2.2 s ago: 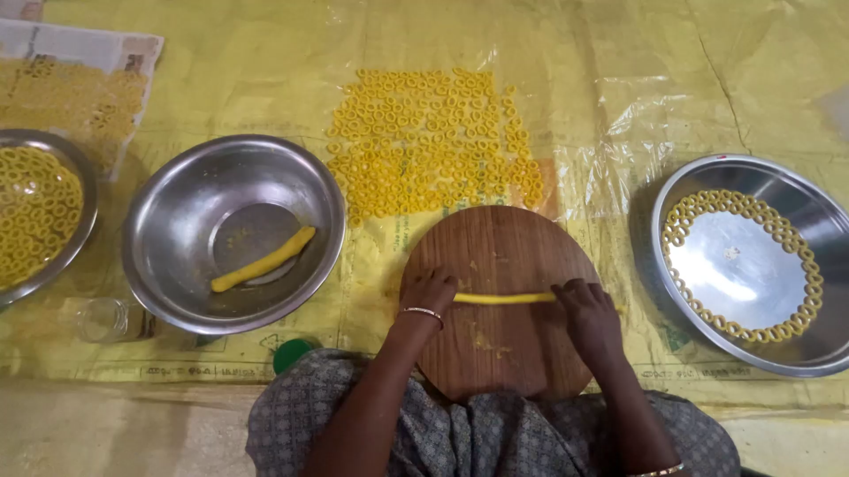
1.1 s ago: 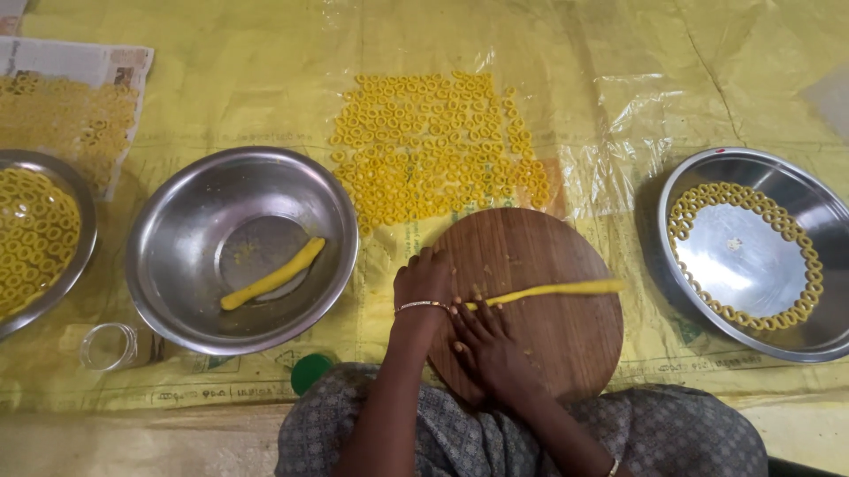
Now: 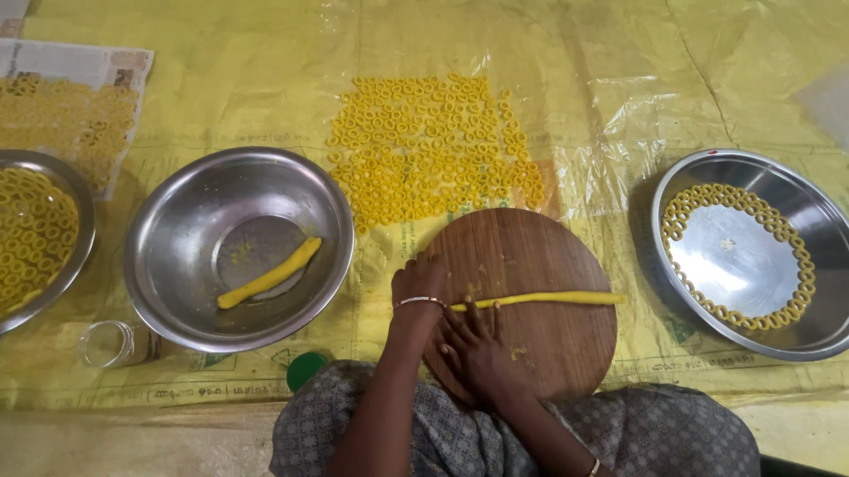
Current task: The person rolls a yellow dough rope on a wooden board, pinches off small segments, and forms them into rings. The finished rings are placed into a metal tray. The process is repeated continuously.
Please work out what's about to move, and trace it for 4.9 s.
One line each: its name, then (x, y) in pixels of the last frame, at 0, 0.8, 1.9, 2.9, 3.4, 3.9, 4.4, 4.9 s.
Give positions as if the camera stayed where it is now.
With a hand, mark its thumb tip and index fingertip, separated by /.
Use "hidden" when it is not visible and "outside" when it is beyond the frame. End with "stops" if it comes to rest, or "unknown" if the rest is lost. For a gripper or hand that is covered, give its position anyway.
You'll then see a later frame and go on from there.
right hand: (441, 345)/(439, 315) (446, 315)/(446, 289) (456, 337)/(459, 302) (457, 339)/(463, 303) (462, 339)/(467, 303) (463, 334)/(471, 299) (468, 332)/(475, 296) (471, 326)/(478, 292)

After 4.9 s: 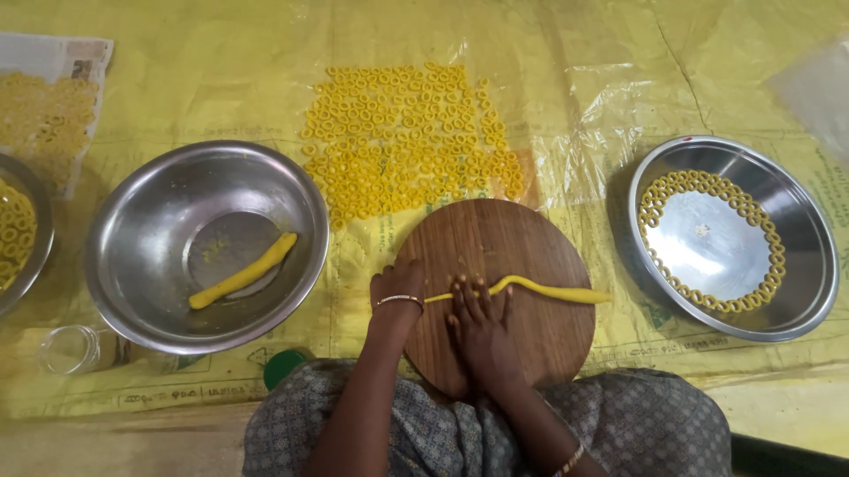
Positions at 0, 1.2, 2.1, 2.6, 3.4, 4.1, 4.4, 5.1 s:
yellow dough rope: (511, 280) (517, 274) (516, 268) (516, 272) (518, 264) (524, 272) (521, 264) (520, 265)
right hand: (453, 319)/(459, 285) (446, 313)/(459, 276) (466, 296)/(465, 269) (458, 324)/(464, 287) (465, 304)/(470, 269) (476, 323)/(479, 287) (477, 310)/(483, 274) (475, 315)/(485, 278)

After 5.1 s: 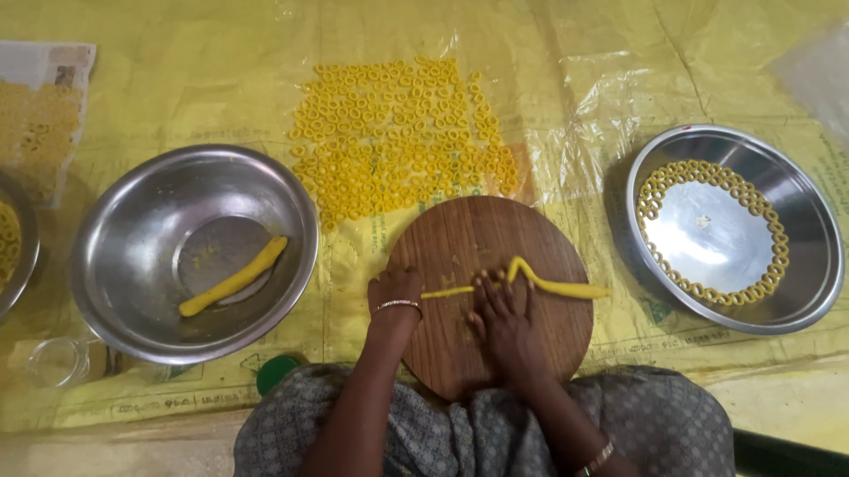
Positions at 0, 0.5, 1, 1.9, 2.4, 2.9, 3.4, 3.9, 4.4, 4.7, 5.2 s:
yellow dough rope: (516, 264) (518, 261) (526, 262) (529, 265) (533, 271) (533, 271) (535, 272) (525, 265) stops
left hand: (409, 297)/(409, 282) (415, 295)/(415, 281) (420, 294)/(417, 284) (413, 299)/(413, 280) (415, 293)/(415, 277) (416, 297)/(414, 280) (415, 295)/(416, 280) (426, 292)/(428, 255) (439, 302)/(445, 272) (466, 292)/(462, 291) (466, 278)/(463, 291)
right hand: (471, 316)/(481, 278) (476, 319)/(488, 281) (485, 318)/(495, 283) (497, 323)/(503, 289) (500, 323)/(508, 288) (502, 323)/(511, 289) (507, 322)/(515, 287) (527, 291)/(533, 258) (513, 311)/(516, 283) (486, 325)/(480, 302) (479, 318)/(476, 311)

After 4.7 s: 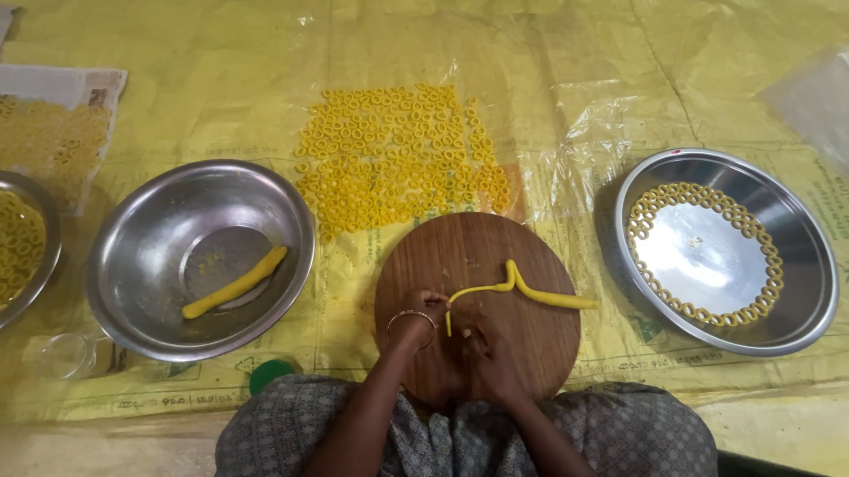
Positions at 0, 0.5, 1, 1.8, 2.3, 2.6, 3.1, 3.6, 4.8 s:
left hand: (451, 303)/(448, 303) (450, 290)/(448, 303) (451, 291)/(440, 292) (455, 292)/(452, 295) (461, 300)/(458, 299) (460, 302)/(457, 300) (455, 304)/(456, 289) (446, 293)/(443, 286) (457, 300)/(455, 301)
right hand: (466, 335)/(462, 313) (461, 329)/(458, 322) (476, 311)/(469, 299) (469, 306)/(462, 299) (467, 309)/(464, 300) (482, 300)/(478, 285) (468, 310)/(465, 299) (477, 305)/(472, 298) (468, 302)/(462, 298)

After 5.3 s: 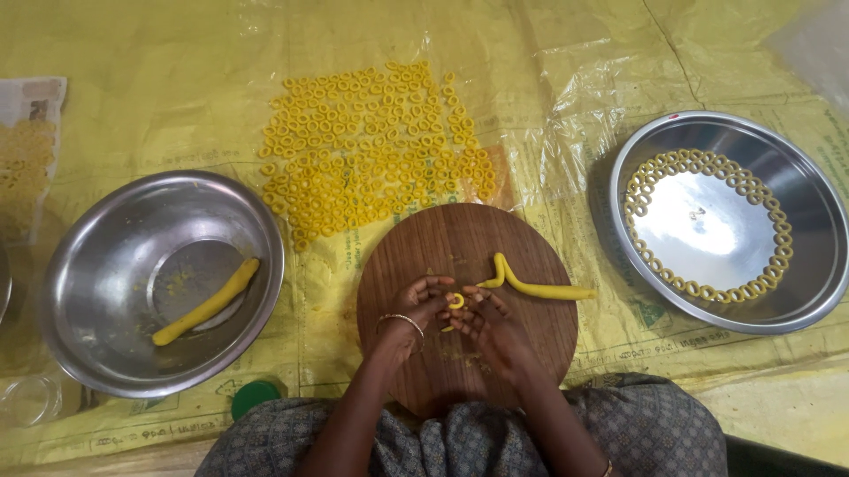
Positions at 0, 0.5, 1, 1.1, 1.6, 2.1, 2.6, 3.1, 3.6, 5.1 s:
small yellow dough ring: (455, 301) (457, 292) (461, 295) (460, 296) (417, 288) (402, 299) (399, 301) stops
left hand: (451, 297)/(451, 283) (451, 291)/(449, 289) (451, 290)/(452, 284) (453, 292)/(453, 285) (407, 286)/(412, 279) (393, 292)/(394, 289) (428, 287)/(421, 286) (455, 292)/(459, 313) (474, 301)/(475, 306) (473, 298)/(473, 298)
right hand: (476, 294)/(462, 294) (473, 300)/(467, 295) (473, 297)/(468, 289) (473, 297)/(467, 290) (496, 289)/(491, 280) (453, 340)/(448, 317) (457, 330)/(453, 309) (452, 330)/(450, 315) (481, 323)/(475, 317) (499, 304)/(489, 284)

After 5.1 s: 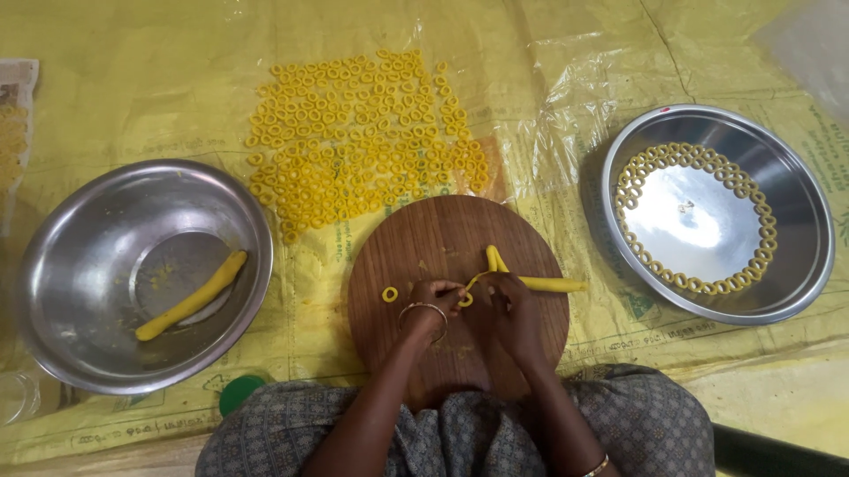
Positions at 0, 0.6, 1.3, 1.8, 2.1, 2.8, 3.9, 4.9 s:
small yellow dough ring: (464, 299) (461, 293) (458, 286) (461, 290) (463, 293) (463, 281) stops
left hand: (466, 289)/(465, 289) (451, 298)/(453, 291) (457, 275)/(455, 277) (460, 277)/(457, 273) (464, 287)/(460, 284) (455, 275)/(452, 275) (461, 284)/(457, 276) (458, 282)/(455, 276)
right hand: (492, 295)/(482, 275) (470, 305)/(465, 292) (469, 288)/(468, 278) (473, 285)/(467, 280) stops

